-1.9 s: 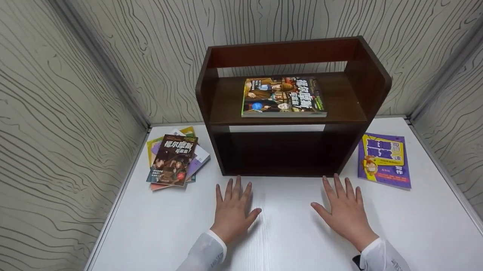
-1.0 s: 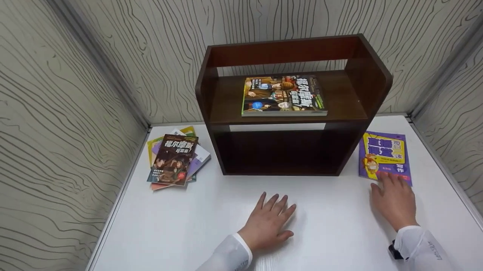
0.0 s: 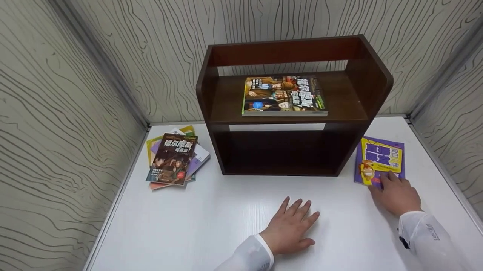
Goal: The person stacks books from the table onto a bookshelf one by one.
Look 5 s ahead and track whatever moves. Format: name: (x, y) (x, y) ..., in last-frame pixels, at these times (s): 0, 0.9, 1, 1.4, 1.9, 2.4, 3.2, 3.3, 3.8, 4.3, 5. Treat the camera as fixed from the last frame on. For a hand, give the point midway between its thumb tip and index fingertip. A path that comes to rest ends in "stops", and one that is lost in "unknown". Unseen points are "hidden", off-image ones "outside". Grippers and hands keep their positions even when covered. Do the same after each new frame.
purple and yellow book: (380, 162) (370, 178) (368, 182) (358, 193) (339, 198) (325, 198) (287, 197) (284, 197) stops
right hand: (379, 187) (380, 191) (379, 195) (372, 207) (355, 218) (343, 215) (319, 220) (316, 219) (315, 214) (323, 210) (327, 206)

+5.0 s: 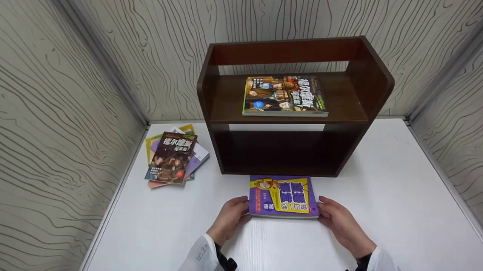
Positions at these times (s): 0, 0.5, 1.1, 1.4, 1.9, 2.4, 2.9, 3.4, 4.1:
purple and yellow book: (283, 196) (283, 195) (282, 195) (283, 195) (285, 189) (287, 183) (290, 174) (294, 164) (299, 138)
left hand: (253, 207) (254, 204) (257, 205) (256, 205) (255, 202) (254, 198) (252, 192) (251, 183) (251, 158)
right hand: (326, 207) (327, 204) (322, 207) (322, 207) (327, 203) (332, 197) (341, 191) (351, 182) (360, 158)

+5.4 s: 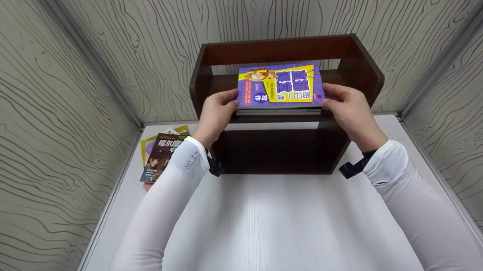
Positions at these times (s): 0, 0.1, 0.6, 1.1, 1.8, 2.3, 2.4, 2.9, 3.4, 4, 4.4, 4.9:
dark brown Sherlock Holmes book with red badge: (161, 157) (161, 157) (161, 157) (161, 157) (161, 157) (161, 157) (161, 157) (161, 157) (161, 157) (161, 157) (161, 157) (169, 166)
left hand: (244, 101) (245, 101) (247, 103) (248, 104) (247, 114) (267, 163) (266, 171) (251, 187) (247, 190) (226, 190) (201, 185) (186, 174)
right hand: (327, 98) (326, 98) (327, 97) (328, 98) (328, 108) (318, 150) (318, 159) (326, 186) (327, 191) (310, 197) unknown

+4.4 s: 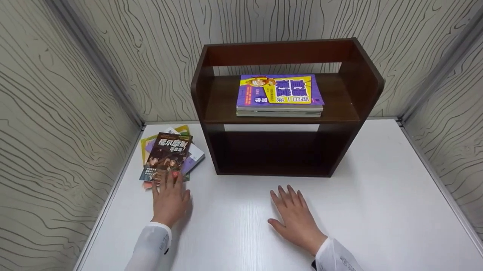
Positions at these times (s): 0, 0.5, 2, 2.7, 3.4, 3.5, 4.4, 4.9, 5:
dark brown Sherlock Holmes book with red badge: (166, 157) (166, 158) (174, 169) (185, 187) (225, 201) (229, 202) (264, 203) (269, 210) (270, 211)
left hand: (191, 188) (177, 176) (179, 182) (195, 205) (229, 216) (233, 217) (247, 221) (252, 216) (252, 215)

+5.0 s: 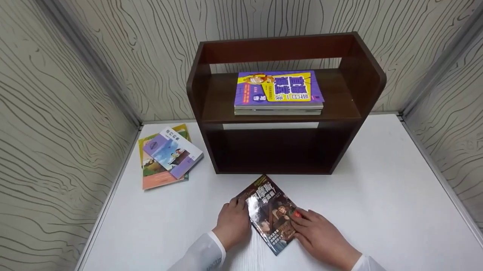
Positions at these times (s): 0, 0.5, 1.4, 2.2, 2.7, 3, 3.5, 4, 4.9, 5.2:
dark brown Sherlock Holmes book with red badge: (270, 213) (276, 208) (278, 206) (278, 209) (278, 213) (276, 208) (279, 199) stops
left hand: (253, 214) (262, 201) (268, 244) (265, 244) (262, 227) (261, 213) (264, 198) (263, 200) (258, 215) (253, 212)
right hand: (298, 235) (296, 240) (296, 237) (294, 200) (305, 215) (307, 220) (307, 222) (306, 220) (322, 217) (325, 215)

